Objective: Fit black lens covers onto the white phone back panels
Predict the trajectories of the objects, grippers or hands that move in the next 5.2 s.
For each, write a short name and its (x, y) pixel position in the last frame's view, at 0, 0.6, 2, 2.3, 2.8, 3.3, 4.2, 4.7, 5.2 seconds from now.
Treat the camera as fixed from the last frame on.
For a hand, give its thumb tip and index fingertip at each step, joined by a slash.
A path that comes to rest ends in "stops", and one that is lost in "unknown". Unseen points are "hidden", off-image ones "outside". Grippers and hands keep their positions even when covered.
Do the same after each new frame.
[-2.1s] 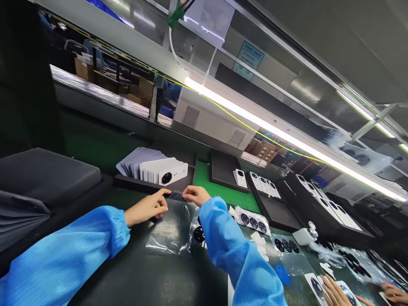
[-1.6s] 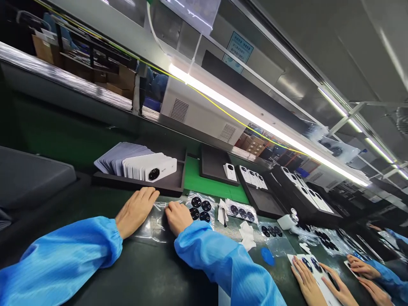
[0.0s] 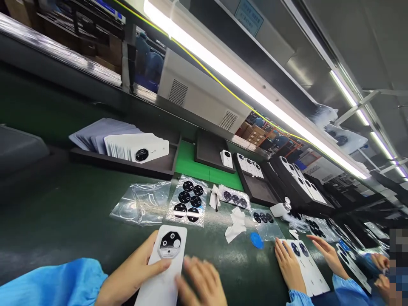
white phone back panel: (163, 272) (164, 224) (173, 200) (178, 194) (180, 190) (180, 192) (179, 193) (178, 194) (163, 213)
black lens cover: (193, 215) (194, 211) (194, 210) (196, 210) (197, 211) (197, 211) (197, 211) (206, 204) (173, 223)
left hand: (177, 254)/(177, 235) (173, 234)/(176, 210) (178, 222)/(178, 203) (182, 216)/(182, 200) (182, 213)/(182, 198) (182, 215)/(183, 198) (183, 215)/(183, 200) (183, 213)/(182, 197) (172, 233)/(174, 210)

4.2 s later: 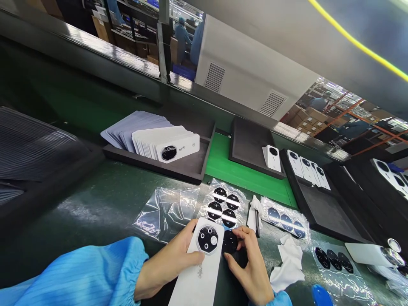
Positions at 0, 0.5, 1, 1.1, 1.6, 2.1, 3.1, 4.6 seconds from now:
white phone back panel: (200, 268) (197, 273) outside outside outside outside outside outside
black lens cover: (230, 241) (244, 239) (196, 273) (194, 273) (193, 271) (193, 271) (189, 263) (190, 270)
left hand: (210, 259)/(212, 223) (210, 261)/(210, 221) (190, 301)/(199, 243) (188, 303)/(199, 244) (191, 298)/(198, 245) (192, 296)/(198, 243) (187, 250)/(196, 237) (198, 282)/(198, 251)
right hand: (231, 251)/(230, 232) (243, 247)/(246, 230) (206, 290)/(197, 261) (204, 289)/(196, 260) (201, 288)/(195, 259) (199, 286)/(195, 259) (200, 273)/(198, 253) (195, 280)/(197, 264)

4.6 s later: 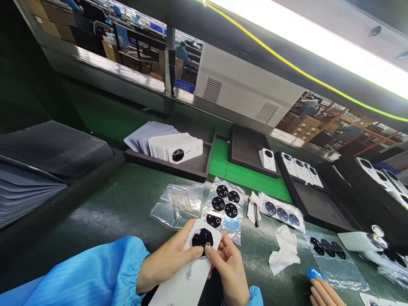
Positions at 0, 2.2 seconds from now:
white phone back panel: (189, 269) (195, 145)
black lens cover: (202, 241) (183, 149)
left hand: (209, 246)/(207, 231) (183, 144)/(182, 143)
right hand: (208, 243)/(207, 240) (243, 247)/(242, 229)

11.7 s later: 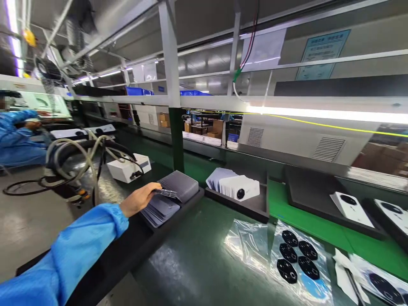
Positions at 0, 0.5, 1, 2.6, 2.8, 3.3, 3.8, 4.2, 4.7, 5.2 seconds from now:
white phone back panel: (164, 193) (222, 255) outside outside outside outside outside outside stops
left hand: (153, 191)/(161, 187) (214, 219)/(214, 222) outside/(248, 280) outside outside outside outside outside outside outside

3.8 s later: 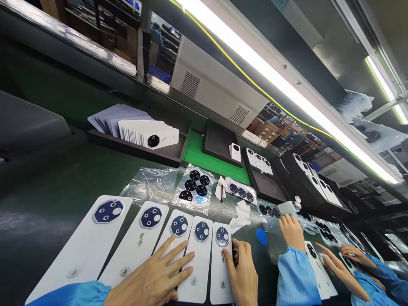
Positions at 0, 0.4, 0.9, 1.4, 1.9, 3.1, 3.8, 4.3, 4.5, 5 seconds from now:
white phone back panel: (222, 263) (220, 245) stops
white wipe with black stick tool: (221, 190) (221, 190) (221, 190) (221, 190) (221, 190) (221, 190) (221, 190) (222, 188) (221, 188) (215, 199)
left hand: (172, 282)/(197, 273) (170, 282)/(198, 272) (178, 286)/(196, 269) (170, 222)/(184, 227) (173, 222)/(185, 222) (84, 205)/(115, 199) unknown
right hand: (228, 244)/(229, 239) (231, 240)/(223, 229) (229, 241)/(221, 229) (212, 232)/(202, 224) (209, 231)/(202, 222) (155, 217)/(152, 209) (217, 230)/(219, 216) (221, 184)/(224, 182) (221, 183)/(224, 182) (222, 197)/(217, 192)

